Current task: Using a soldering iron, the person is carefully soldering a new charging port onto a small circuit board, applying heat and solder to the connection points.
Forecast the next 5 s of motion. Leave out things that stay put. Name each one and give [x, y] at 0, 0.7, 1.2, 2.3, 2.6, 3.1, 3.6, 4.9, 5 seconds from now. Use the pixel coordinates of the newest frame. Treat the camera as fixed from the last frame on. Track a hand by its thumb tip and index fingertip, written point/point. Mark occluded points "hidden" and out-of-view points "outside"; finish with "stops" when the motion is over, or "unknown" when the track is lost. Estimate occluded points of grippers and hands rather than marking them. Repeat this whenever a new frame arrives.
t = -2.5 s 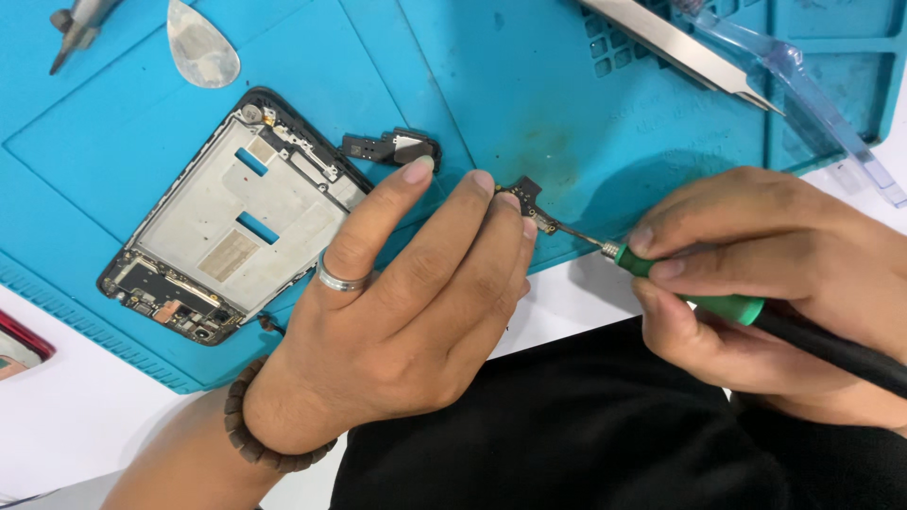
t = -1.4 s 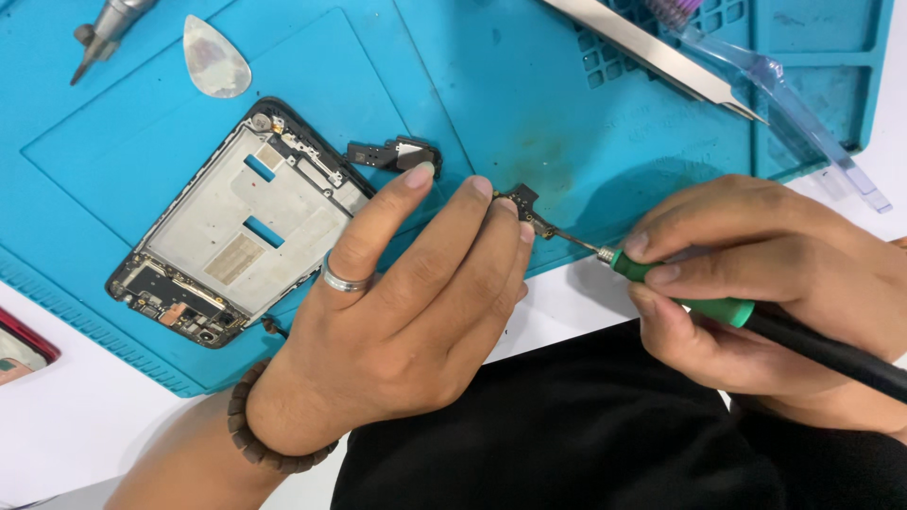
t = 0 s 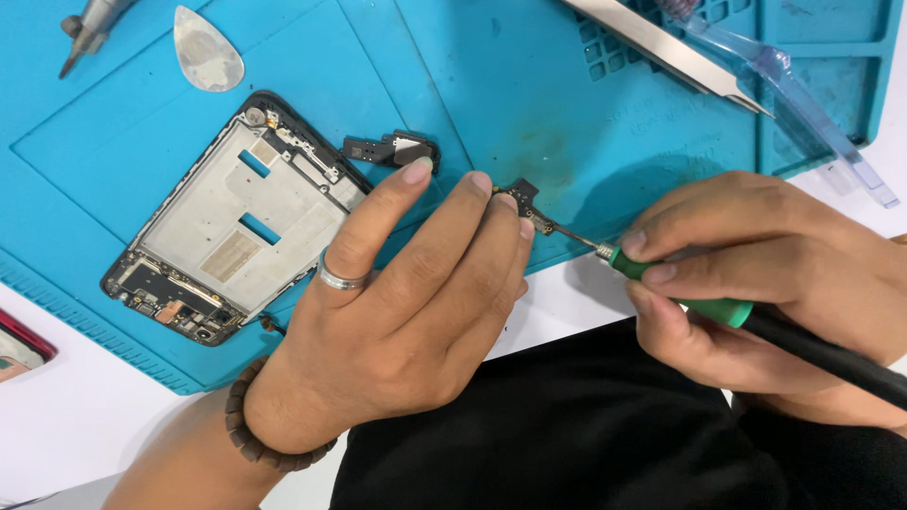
soldering iron with green grip and black handle: [730, 310] [738, 318] [739, 319] [737, 315] [760, 299] [750, 281] [741, 289] stops
left hand: [523, 258]/[521, 231] [527, 250]/[521, 232] [529, 256]/[521, 230] [530, 250]/[524, 232] [528, 253]/[521, 232] [526, 265]/[522, 234] [521, 268]/[521, 232] [528, 288]/[523, 239] [529, 285]/[525, 236]
right hand: [635, 299]/[657, 278] [642, 301]/[656, 280] [642, 302]/[664, 276] [642, 306]/[669, 271] [653, 284]/[681, 259] [637, 255]/[682, 229] [641, 268]/[663, 231] [631, 257]/[655, 223] [632, 244]/[668, 231]

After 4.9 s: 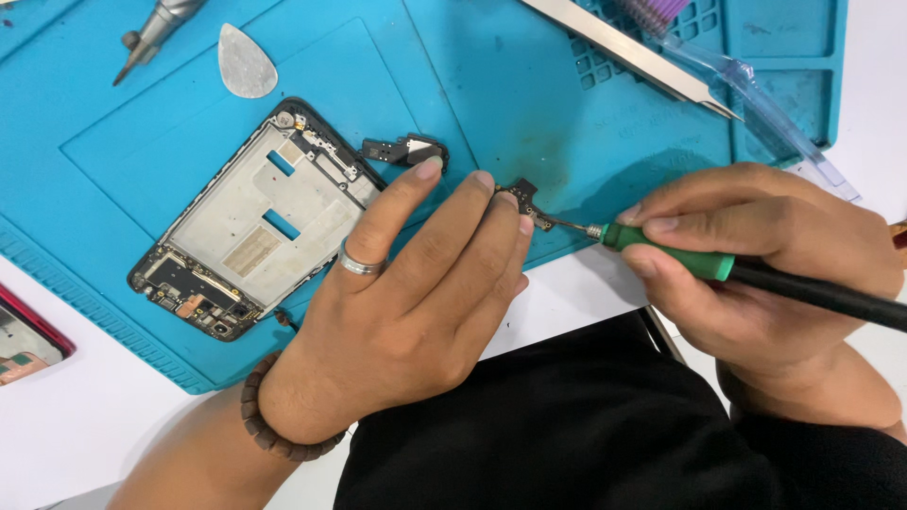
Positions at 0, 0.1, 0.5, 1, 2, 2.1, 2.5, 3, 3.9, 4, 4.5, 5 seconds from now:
soldering iron with green grip and black handle: [714, 266] [716, 264] [730, 274] [727, 271] [726, 271] [724, 271] [728, 273] [732, 270] [723, 267] stops
small black circuit board: [522, 197] [524, 196] [532, 220] [533, 213] [533, 206] [532, 206] [533, 209] stops
left hand: [526, 265]/[521, 225] [527, 261]/[523, 223] [541, 284]/[524, 253] [541, 276]/[530, 249] [539, 272]/[530, 235] [541, 269]/[527, 234] [541, 275]/[531, 237] [537, 266]/[527, 240] [532, 268]/[522, 241] [535, 267]/[521, 244] [538, 260]/[521, 246] [537, 281]/[528, 242]
right hand: [618, 248]/[638, 216] [618, 234]/[649, 221] [631, 241]/[670, 238] [628, 244]/[665, 238] [625, 244]/[661, 237] [625, 240]/[661, 237] [630, 240]/[666, 236] [631, 234]/[669, 237] [623, 235]/[662, 227] stops

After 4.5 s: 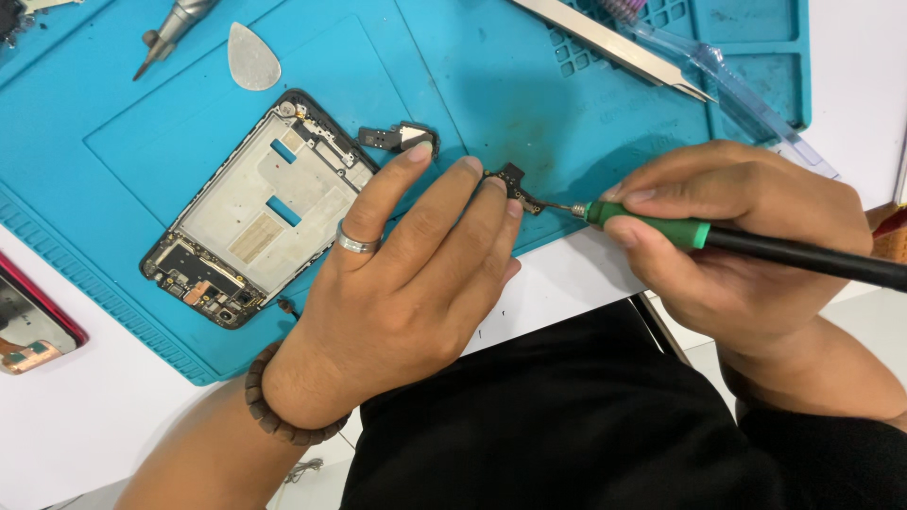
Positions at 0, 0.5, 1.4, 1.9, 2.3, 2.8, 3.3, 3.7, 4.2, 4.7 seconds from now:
soldering iron with green grip and black handle: [692, 234] [694, 231] [906, 259] [860, 244] [875, 251] [861, 219] [835, 234] [871, 250] outside outside
small black circuit board: [513, 183] [513, 183] [599, 227] [554, 247] [528, 278] [488, 209] [552, 157] [573, 170] [602, 190] hidden
clear toothbrush with purple bristles: [711, 64] [711, 64] [711, 64] [711, 64] [711, 64] [711, 64] [711, 64] [711, 64] [711, 64] [747, 71]
left hand: [520, 227]/[506, 217] [519, 245]/[512, 213] [570, 240]/[606, 200] [519, 213]/[528, 237] [505, 279]/[500, 296] [458, 220]/[471, 222] [533, 125]/[567, 148] [493, 145]/[523, 191] [583, 230]/[601, 166] [821, 122]/outside
right hand: [601, 216]/[635, 205] [605, 212]/[638, 199] [828, 250]/[850, 249] [758, 216]/[796, 209] [788, 215]/[812, 199] [767, 194]/[793, 178] [732, 206]/[766, 181] [751, 220]/[800, 203] outside outside

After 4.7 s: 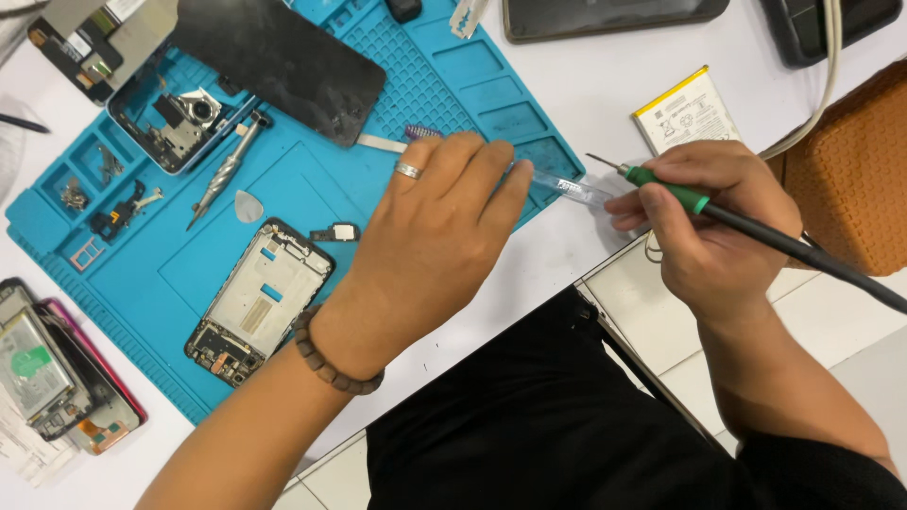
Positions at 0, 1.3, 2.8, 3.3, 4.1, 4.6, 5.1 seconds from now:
soldering iron with green grip and black handle: [694, 201] [683, 200] [486, 273] stops
clear toothbrush with purple bristles: [510, 164] [492, 168] stops
left hand: [480, 185]/[519, 168] [449, 205]/[481, 203] [384, 243]/[386, 232] [376, 237]/[382, 230] stops
right hand: [647, 178]/[660, 175] [627, 172]/[654, 180] [442, 272]/[450, 265] stops

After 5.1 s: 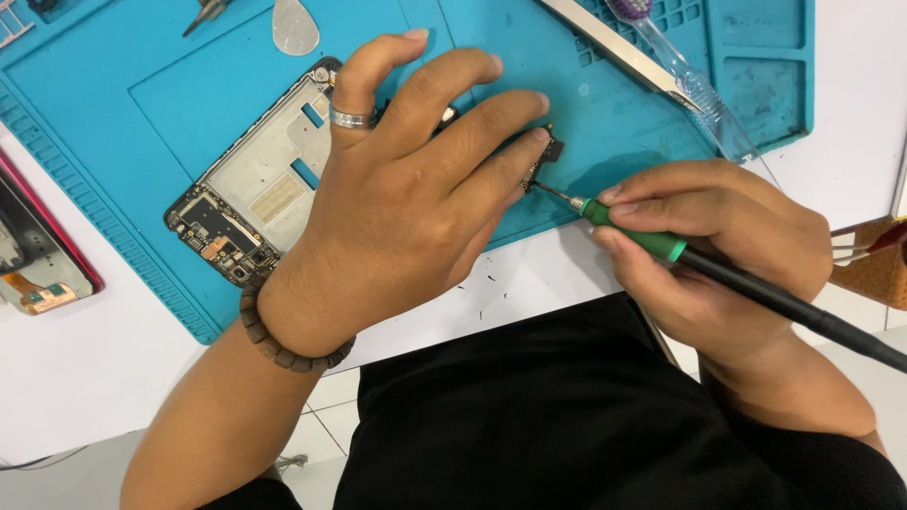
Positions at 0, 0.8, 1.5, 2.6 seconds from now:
soldering iron with green grip and black handle: [669, 246] [671, 246] outside outside
small black circuit board: [546, 153] [546, 154] [564, 155] [585, 159]
left hand: [527, 143]/[539, 140] [530, 142]/[538, 145] [541, 164]/[552, 148] [559, 188]/[558, 165]
right hand: [589, 219]/[614, 216] [588, 222]/[618, 216] outside outside

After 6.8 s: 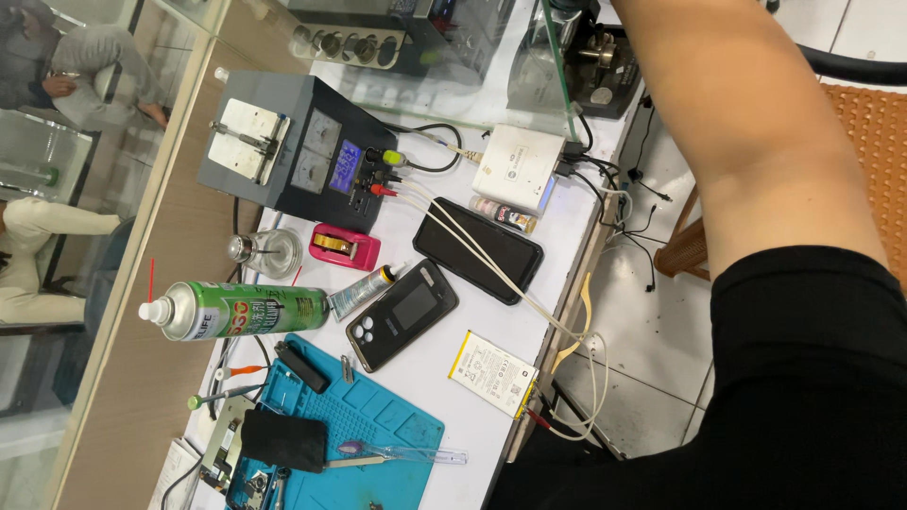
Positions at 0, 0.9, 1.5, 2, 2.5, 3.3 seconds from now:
soldering iron with green grip and black handle: hidden hidden hidden [738, 246] outside outside

